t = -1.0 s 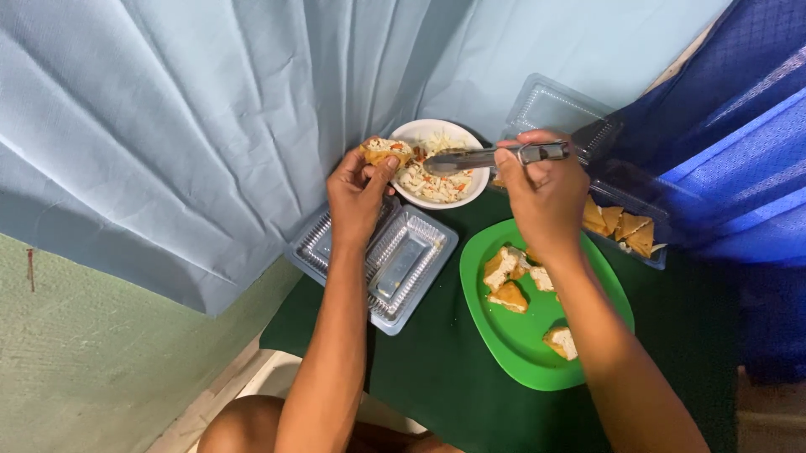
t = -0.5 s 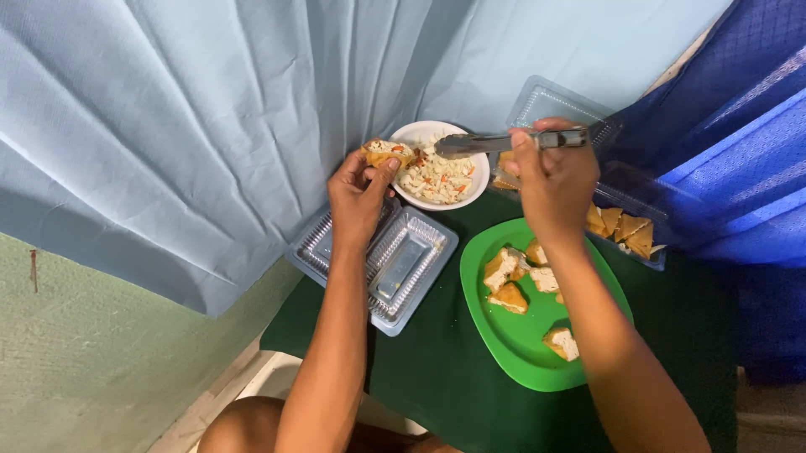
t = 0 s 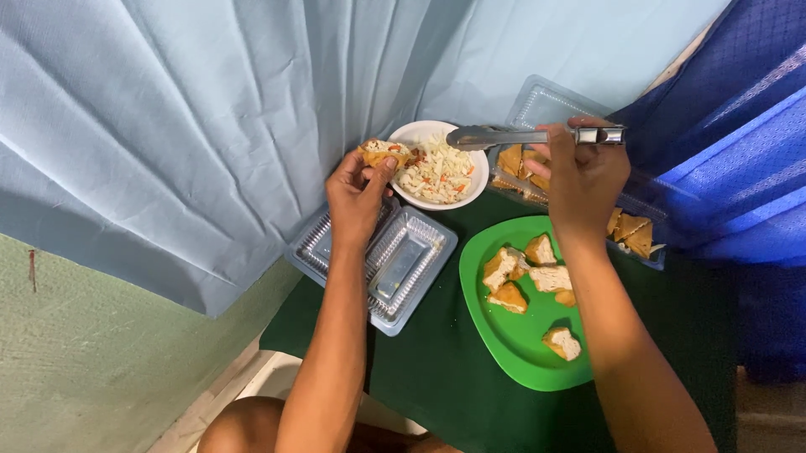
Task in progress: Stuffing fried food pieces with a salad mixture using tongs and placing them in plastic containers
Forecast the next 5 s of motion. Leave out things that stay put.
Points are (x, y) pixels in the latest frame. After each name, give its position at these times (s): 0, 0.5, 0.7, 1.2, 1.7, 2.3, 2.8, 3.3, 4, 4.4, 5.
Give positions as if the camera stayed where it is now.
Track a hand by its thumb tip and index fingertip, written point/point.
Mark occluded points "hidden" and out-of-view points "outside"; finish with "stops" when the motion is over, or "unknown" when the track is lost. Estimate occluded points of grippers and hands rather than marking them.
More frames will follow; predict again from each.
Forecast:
metal tongs: (534, 137) (523, 146) (526, 147) (539, 134) (509, 140) (514, 141) (507, 149) (507, 145) (497, 152) (505, 144) (538, 145)
stuffed fried tofu piece: (387, 154) (387, 155) (387, 154) (394, 156) (403, 164) (403, 162) (403, 163) (402, 166) (402, 166) (404, 164) (395, 155)
left hand: (393, 161)/(380, 148) (391, 163)/(379, 150) (392, 161)/(378, 148) (401, 168)/(385, 143) (409, 176)/(404, 153) (408, 175)/(407, 161) (411, 176)/(401, 145) (408, 179)/(395, 146) (410, 180)/(398, 146) (410, 178)/(397, 144) (400, 168)/(381, 142)
right hand: (559, 125)/(573, 124) (542, 135)/(559, 133) (539, 140)/(557, 138) (561, 126)/(575, 121) (529, 131)/(548, 120) (541, 132)/(558, 119) (544, 136)/(550, 136) (535, 132)/(543, 135) (531, 135)/(533, 141) (545, 132)/(544, 136) (561, 136)/(580, 133)

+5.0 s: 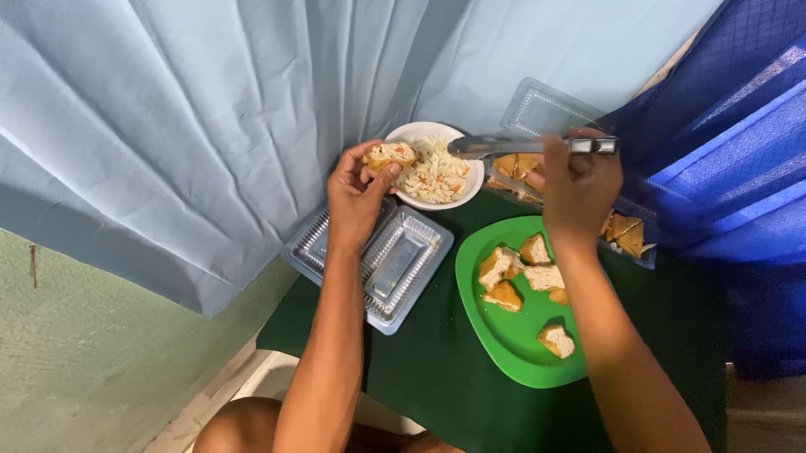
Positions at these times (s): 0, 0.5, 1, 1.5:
metal tongs: (533, 146) (491, 156) (486, 150) (483, 159)
right hand: (554, 137)/(573, 135) (511, 145)/(523, 141) (498, 142)/(515, 137) (493, 146)/(503, 148)

